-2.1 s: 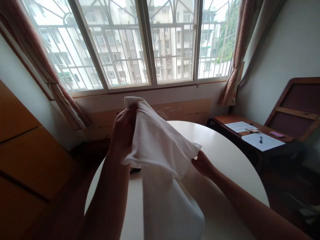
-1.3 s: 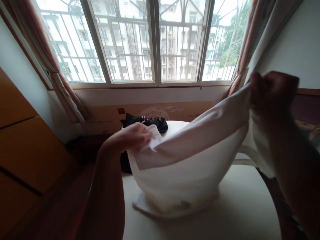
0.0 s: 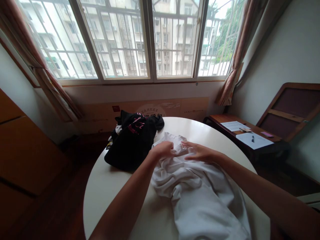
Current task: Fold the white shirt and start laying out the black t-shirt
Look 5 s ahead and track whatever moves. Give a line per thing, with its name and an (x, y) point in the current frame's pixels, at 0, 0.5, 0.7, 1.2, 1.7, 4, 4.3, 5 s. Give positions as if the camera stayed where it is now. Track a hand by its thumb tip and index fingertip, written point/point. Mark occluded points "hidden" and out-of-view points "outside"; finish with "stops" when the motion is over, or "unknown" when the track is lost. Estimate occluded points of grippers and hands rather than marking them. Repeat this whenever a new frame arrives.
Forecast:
white shirt: (200, 190) (191, 177) (191, 180) (191, 177) (191, 177) (185, 192) (190, 192) (174, 181)
right hand: (186, 157)/(182, 144) (195, 142)/(195, 144) (188, 138)/(190, 139) (198, 147)/(202, 146) (201, 166)/(206, 159) (230, 207)/(223, 164) (253, 222)/(231, 171) (247, 212)/(219, 174)

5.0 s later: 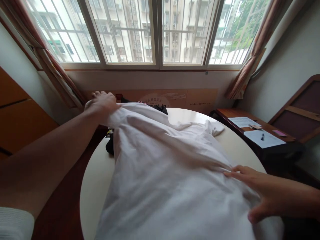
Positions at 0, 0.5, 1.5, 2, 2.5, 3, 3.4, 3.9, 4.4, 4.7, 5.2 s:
white shirt: (173, 177) (182, 172) (182, 160) (186, 160) (185, 161) (170, 157) (171, 157) (176, 161) (178, 170) (183, 175) (186, 170)
left hand: (123, 103)/(112, 97) (164, 129)/(165, 127) (169, 121)/(166, 117) (169, 120)/(165, 117) (168, 121)/(167, 117) (154, 109)/(155, 108) (154, 97)/(153, 97) (168, 139)/(166, 132) (166, 138)/(164, 131) (162, 140)/(163, 136) (161, 140)/(163, 135)

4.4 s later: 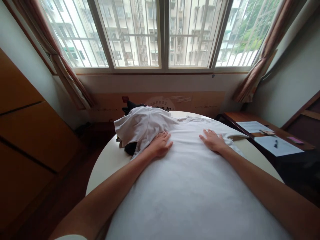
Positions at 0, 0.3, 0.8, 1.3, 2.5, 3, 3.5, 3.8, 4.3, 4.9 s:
white shirt: (185, 177) (190, 182) (194, 177) (189, 171) (175, 191) (173, 182) (176, 177) (172, 169) (179, 160) (192, 158)
left hand: (172, 142)/(171, 135) (168, 143)/(170, 140) (167, 144)/(170, 139) (167, 145)/(169, 140) (168, 145)/(169, 140) (176, 127)/(174, 123) (178, 132)/(173, 126) (171, 125)/(172, 127) unknown
right hand: (200, 135)/(204, 130) (218, 135)/(219, 133) unknown

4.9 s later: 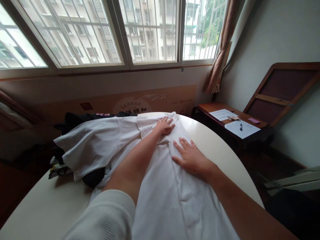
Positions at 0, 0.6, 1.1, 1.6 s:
white shirt: (165, 173) (150, 181) (149, 193) (158, 200)
left hand: (175, 125)/(172, 119) (126, 123)/(128, 118) (75, 138)/(66, 143) (148, 86)/(150, 89)
right hand: (172, 158)/(174, 143) (164, 181)/(165, 153) (166, 177)/(164, 154) (179, 148)/(178, 142)

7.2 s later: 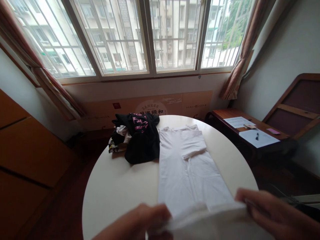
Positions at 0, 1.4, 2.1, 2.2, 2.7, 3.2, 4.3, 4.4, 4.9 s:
white shirt: (190, 177) (195, 179) (197, 178) (198, 180) (191, 185) (201, 190) (190, 175) (188, 170) (199, 147)
left hand: (165, 227)/(164, 217) (167, 167)/(161, 160) (166, 144)/(167, 144) (165, 145)/(166, 145) (166, 146)/(165, 145) (171, 153)/(170, 144) (173, 162)/(173, 151) (171, 161)/(171, 150) (171, 165)/(171, 154)
right hand: (245, 204)/(236, 202) (217, 173)/(218, 175) (209, 144)/(209, 147) (208, 145)/(208, 147) (216, 170)/(224, 180) (232, 195)/(235, 177) (181, 166)/(186, 152) (183, 161)/(188, 149) (195, 139)/(198, 133)

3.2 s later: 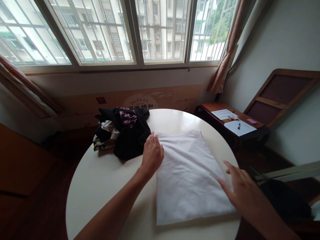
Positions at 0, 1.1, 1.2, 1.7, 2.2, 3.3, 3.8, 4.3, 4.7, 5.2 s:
white shirt: (190, 177) (179, 163) (177, 159) (188, 135) (187, 132) (188, 138) stops
black t-shirt with pink print: (131, 132) (131, 132) (131, 132) (131, 132) (131, 132) (129, 136) (130, 152) (149, 162) (164, 158) (174, 157)
left hand: (161, 146)/(160, 137) (163, 155)/(164, 144) (162, 154)/(161, 143) (162, 158)/(161, 147) (156, 154)/(159, 146) (151, 153)/(157, 151) (183, 190)/(190, 183) (197, 210)/(201, 202) (150, 152)/(150, 140) (150, 171)/(150, 172)
right hand: (219, 179)/(221, 162) (172, 157)/(177, 144) (173, 153)/(178, 141) (184, 132)/(187, 125) (185, 127)/(188, 123) (190, 131)/(191, 130) (179, 136)/(180, 135) (172, 139)/(173, 139) (186, 135)/(183, 130) (202, 125)/(199, 131)

